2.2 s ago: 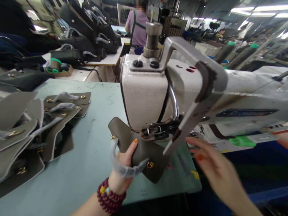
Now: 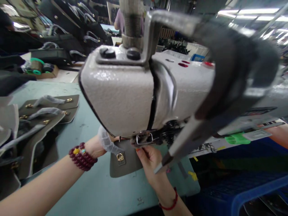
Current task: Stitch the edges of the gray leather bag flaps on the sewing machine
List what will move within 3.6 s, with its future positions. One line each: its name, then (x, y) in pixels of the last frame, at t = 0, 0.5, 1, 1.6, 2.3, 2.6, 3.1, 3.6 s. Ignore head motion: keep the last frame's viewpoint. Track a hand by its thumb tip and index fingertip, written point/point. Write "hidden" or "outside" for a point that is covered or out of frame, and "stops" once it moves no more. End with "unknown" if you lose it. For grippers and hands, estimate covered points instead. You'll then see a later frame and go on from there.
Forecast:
gray leather bag flap with wrapped handle: (125, 155) (117, 159) (118, 157) (119, 155) (117, 144) (114, 140) (112, 140) (113, 145)
right hand: (137, 147)/(137, 158) (138, 156)/(133, 172) (137, 159)/(134, 173) (138, 155)/(136, 171) (137, 145)/(132, 153) (136, 151)/(132, 160) (137, 159)/(135, 170) (141, 148)/(134, 155)

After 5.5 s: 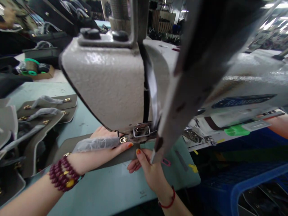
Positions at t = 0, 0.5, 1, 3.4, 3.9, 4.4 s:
gray leather bag flap with wrapped handle: (97, 150) (95, 150) (112, 138) (105, 174) (109, 183) (134, 183)
right hand: (138, 148)/(132, 163) (137, 137)/(130, 151) (134, 136)/(127, 146) (129, 141)/(130, 156) (130, 142)/(132, 156) (135, 143)/(141, 153)

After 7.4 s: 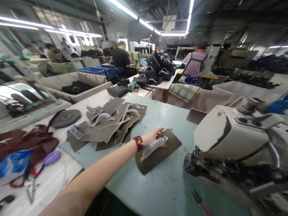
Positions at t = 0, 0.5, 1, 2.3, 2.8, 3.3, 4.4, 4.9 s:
gray leather bag flap with wrapped handle: (104, 126) (103, 125) (133, 155) (170, 168) (177, 162) (179, 165) (178, 159) (177, 157)
left hand: (165, 146)/(163, 131) (101, 120)/(100, 115) (132, 144)/(134, 137) (177, 178)/(173, 176) (186, 156)/(182, 153) unknown

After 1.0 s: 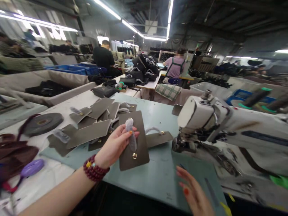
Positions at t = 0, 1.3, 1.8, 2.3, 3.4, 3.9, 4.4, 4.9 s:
gray leather bag flap with wrapped handle: (134, 141) (163, 148) (167, 144) (169, 147) (168, 141) (166, 140) (166, 136) (158, 132)
left hand: (133, 131)/(133, 126) (169, 152)/(165, 154) (174, 138)/(171, 137) unknown
right hand: (185, 185)/(180, 171) (180, 170)/(170, 178) (176, 148)/(173, 158) (178, 147)/(172, 157) (177, 145)/(172, 155) (177, 146)/(170, 150) (178, 149)/(171, 154) (181, 153)/(174, 159)

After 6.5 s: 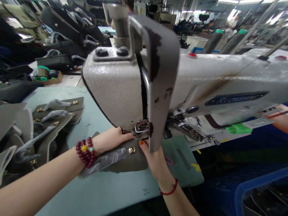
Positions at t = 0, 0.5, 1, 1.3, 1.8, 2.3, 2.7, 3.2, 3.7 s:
gray leather bag flap with wrapped handle: hidden hidden (114, 133) (99, 120) hidden hidden hidden hidden hidden
gray leather bag flap with wrapped handle: (121, 158) (119, 156) (113, 153) (113, 153) (113, 153) (113, 153) (115, 149) (100, 155) (104, 150)
pink thread snips: (169, 160) (169, 160) (161, 158) (169, 153) (118, 139) (162, 152) (171, 154) stops
right hand: (140, 141)/(139, 152) (140, 140)/(138, 150) (158, 155)/(158, 153) (172, 154)/(167, 154) (123, 142)/(126, 143) (163, 154)/(162, 148) (140, 148)/(138, 155) (141, 146)/(143, 159) (142, 142)/(140, 154)

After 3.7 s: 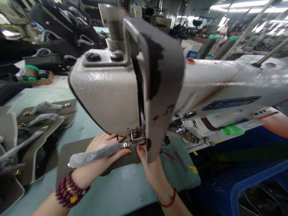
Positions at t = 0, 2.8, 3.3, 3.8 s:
gray leather bag flap with wrapped handle: (99, 156) (106, 154) (104, 155) (105, 152)
left hand: (128, 148)/(121, 148) (131, 149)/(126, 162) unknown
right hand: (139, 146)/(137, 158) (135, 140)/(137, 157) (137, 146)/(135, 156) (136, 142)/(134, 154)

